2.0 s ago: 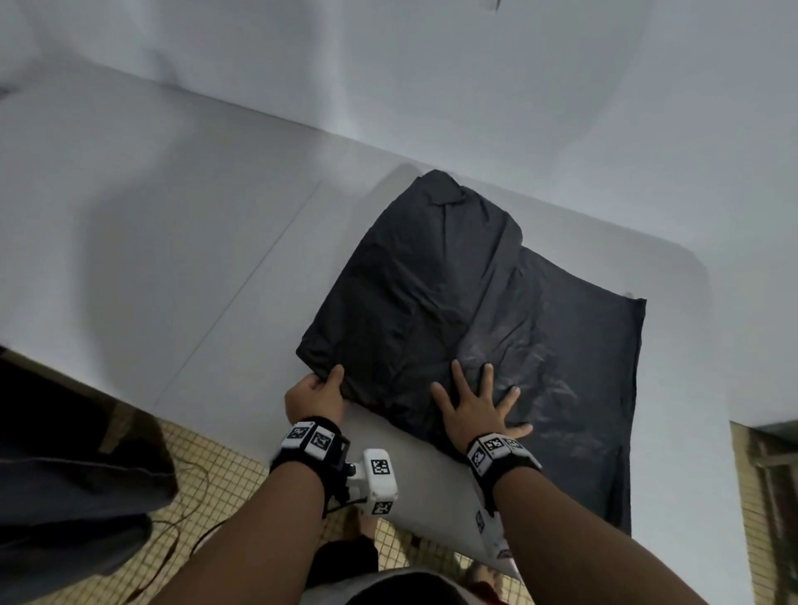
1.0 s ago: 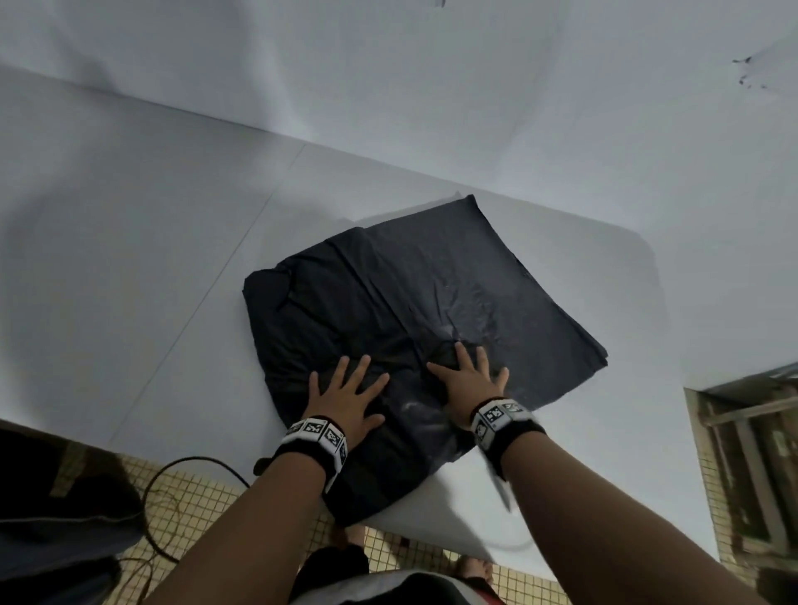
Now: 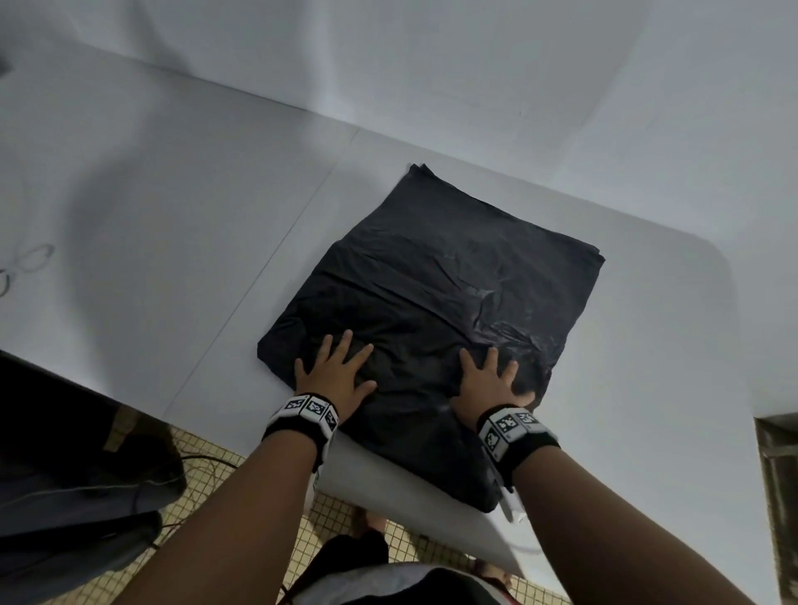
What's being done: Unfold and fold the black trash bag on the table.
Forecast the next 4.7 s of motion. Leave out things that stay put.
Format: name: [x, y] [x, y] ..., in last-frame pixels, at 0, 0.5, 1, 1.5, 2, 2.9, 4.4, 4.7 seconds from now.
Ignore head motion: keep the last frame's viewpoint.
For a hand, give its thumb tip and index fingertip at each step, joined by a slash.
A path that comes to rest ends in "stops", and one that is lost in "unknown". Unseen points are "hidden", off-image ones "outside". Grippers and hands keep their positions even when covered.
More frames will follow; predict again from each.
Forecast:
black trash bag: [439, 324] [427, 310] [429, 311] [427, 310] [437, 311] [459, 323] [479, 335] [472, 343]
left hand: [374, 380]/[371, 344] [277, 348]/[259, 337] [391, 347]/[393, 336] [375, 345]/[373, 325] [385, 390]/[378, 348] [389, 392]/[401, 355] [422, 417]/[420, 363] [388, 424]/[393, 367]
right hand: [450, 395]/[460, 349] [398, 395]/[424, 346] [429, 333]/[430, 346] [454, 343]/[456, 355] [554, 383]/[554, 388] [629, 478]/[623, 484] [544, 445]/[565, 414] [580, 459]/[589, 439]

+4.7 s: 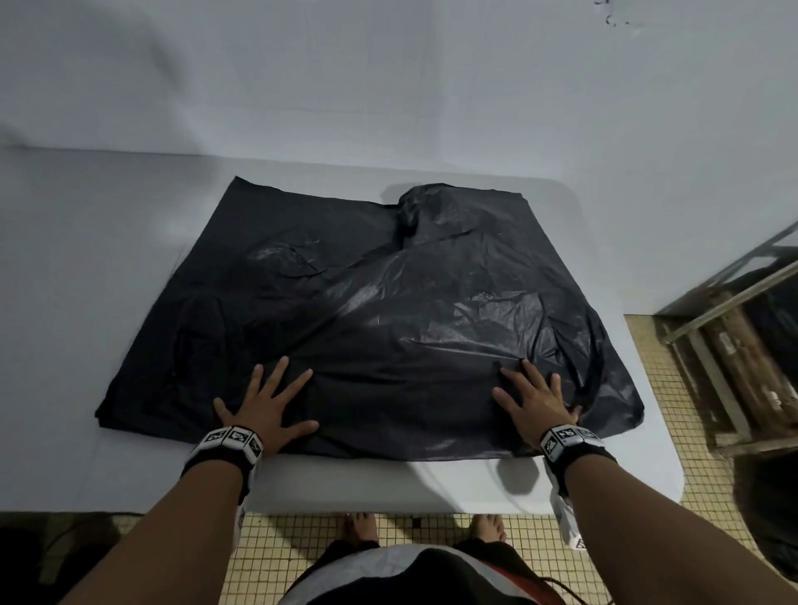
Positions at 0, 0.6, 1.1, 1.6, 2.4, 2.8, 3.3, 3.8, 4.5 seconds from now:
black trash bag: [374, 324] [372, 346] [367, 339] [363, 338] [387, 387] [383, 372] [385, 370] [385, 360] [387, 330]
left hand: [318, 425]/[310, 372] [321, 345]/[310, 335] [348, 315]/[351, 273] [338, 301]/[322, 295] [325, 482]/[327, 438] [348, 520]/[344, 475] [380, 477]/[329, 418] [363, 456]/[330, 422] [351, 239]/[343, 209]
right hand: [493, 392]/[499, 373] [471, 330]/[482, 324] [427, 296]/[420, 262] [441, 291]/[450, 277] [496, 474]/[483, 430] [493, 515]/[469, 461] [439, 474]/[459, 418] [443, 479]/[462, 436] [412, 231]/[414, 194]

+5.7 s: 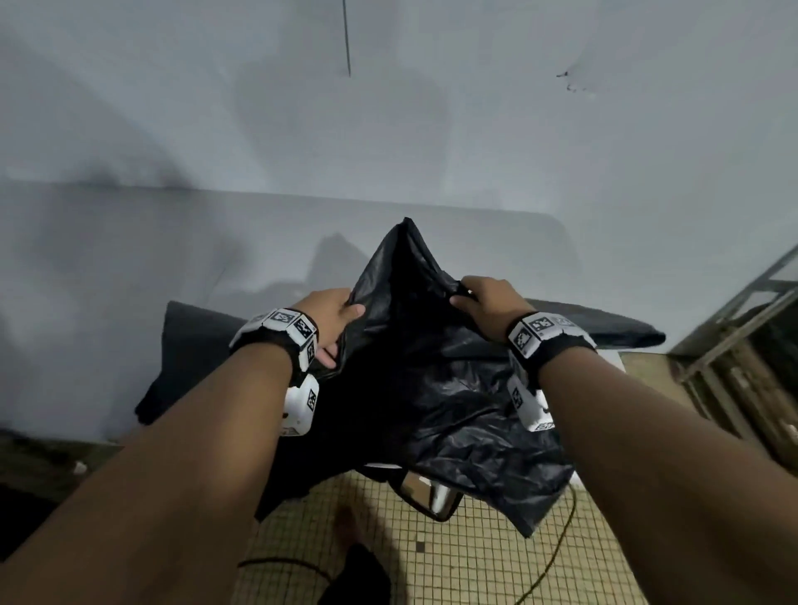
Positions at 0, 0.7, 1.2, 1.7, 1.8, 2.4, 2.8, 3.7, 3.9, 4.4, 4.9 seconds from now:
black trash bag: [405, 368] [425, 422] [394, 542] outside outside outside outside outside outside outside outside
left hand: [363, 306]/[358, 313] [420, 408]/[429, 419] [436, 475]/[489, 399] [441, 445]/[401, 453] [422, 443]/[387, 454] [305, 561]/[280, 593] outside outside outside outside outside
right hand: [452, 298]/[465, 305] [417, 469]/[425, 416] [455, 507]/[448, 464] [415, 601]/[502, 514] outside/[477, 528] outside outside outside outside outside outside

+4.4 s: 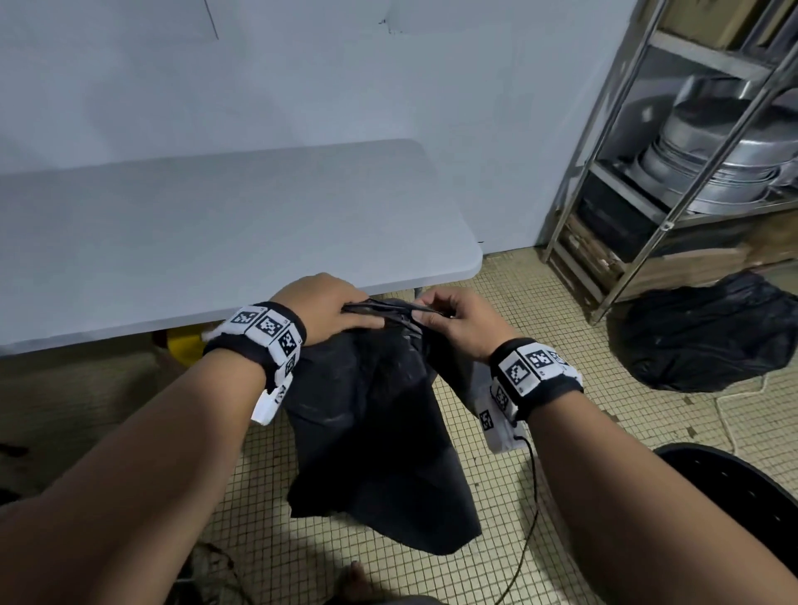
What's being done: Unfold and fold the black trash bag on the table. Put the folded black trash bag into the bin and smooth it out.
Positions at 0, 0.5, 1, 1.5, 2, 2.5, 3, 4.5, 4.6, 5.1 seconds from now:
black trash bag: [380, 424] [382, 402] [408, 404] [428, 419] [433, 429] [464, 405] [693, 447] outside outside outside
left hand: [383, 324]/[358, 326] [369, 270]/[340, 292] [402, 301]/[412, 305] [423, 322]/[415, 283] [414, 290]/[410, 290] [486, 328]/[492, 328] [734, 326]/[732, 329] outside outside outside
right hand: [412, 317]/[414, 315] [407, 329]/[410, 325] [421, 311]/[426, 301] [452, 350]/[443, 324] [468, 347]/[473, 360] [504, 329]/[492, 317] [754, 350]/[761, 325] outside outside outside

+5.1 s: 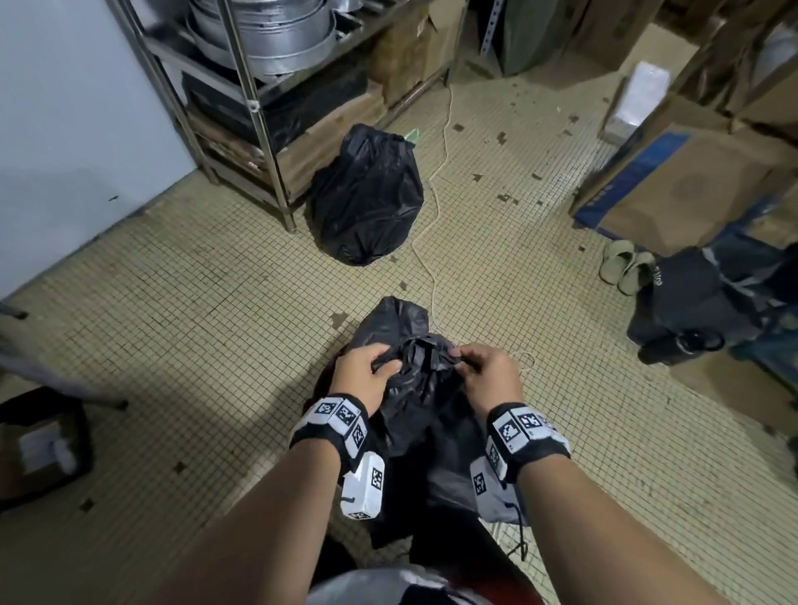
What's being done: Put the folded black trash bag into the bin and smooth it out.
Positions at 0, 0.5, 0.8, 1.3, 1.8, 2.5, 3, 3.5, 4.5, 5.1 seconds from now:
black trash bag: [421, 418] [425, 390] [422, 404] [397, 372] [397, 382] [400, 400] [401, 395] [405, 410] [456, 416] [451, 416]
left hand: [398, 361]/[394, 351] [405, 370]/[404, 378] [409, 408]/[409, 409] [369, 356]/[370, 354] [378, 387]/[377, 379] [380, 401]/[379, 395] [396, 422]/[391, 399] [407, 385]/[411, 375] [476, 384]/[488, 379] [484, 396]/[482, 390]
right hand: [460, 365]/[448, 354] [469, 397]/[463, 397] [462, 429]/[457, 435] [408, 361]/[409, 363] [415, 372]/[410, 377] [425, 400]/[425, 404] [427, 376]/[423, 370] [412, 384]/[436, 367] [483, 402]/[495, 401] [479, 410]/[492, 410]

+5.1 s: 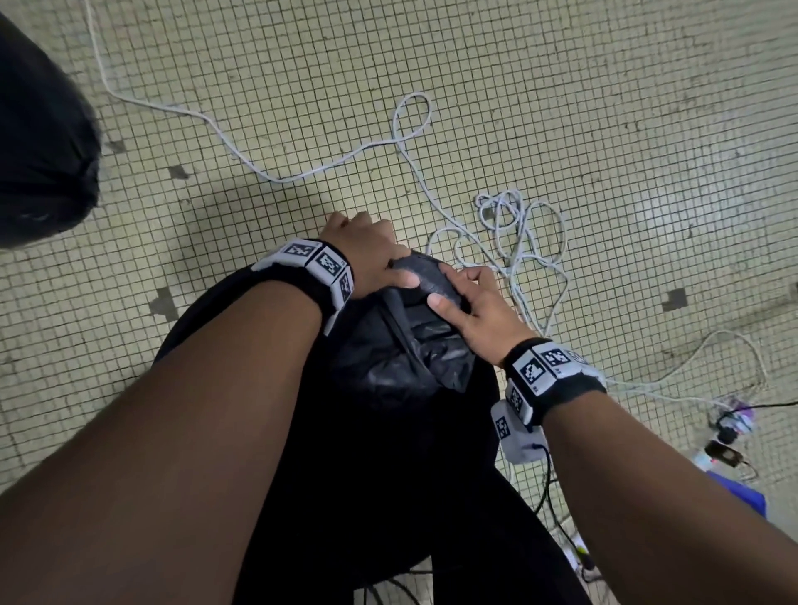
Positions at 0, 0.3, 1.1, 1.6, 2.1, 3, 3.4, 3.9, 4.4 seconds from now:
black trash bag: [401, 343] [401, 348] [400, 346] [396, 354] [337, 343] [320, 371] [313, 371] [302, 376] [284, 389]
left hand: [419, 274]/[408, 253] [437, 273]/[398, 275] [346, 269]/[334, 260] [348, 303]/[341, 270] [226, 315]/[257, 293] [222, 327]/[222, 258] [187, 345]/[204, 294] [182, 400]/[151, 330] [144, 416]/[142, 362]
right hand: [431, 298]/[443, 266] [423, 298]/[436, 271] [422, 306]/[437, 296] [363, 280]/[374, 248] [358, 282]/[361, 262] [269, 284]/[238, 248] [270, 284]/[278, 268] [269, 293]/[252, 255] [227, 291]/[214, 281]

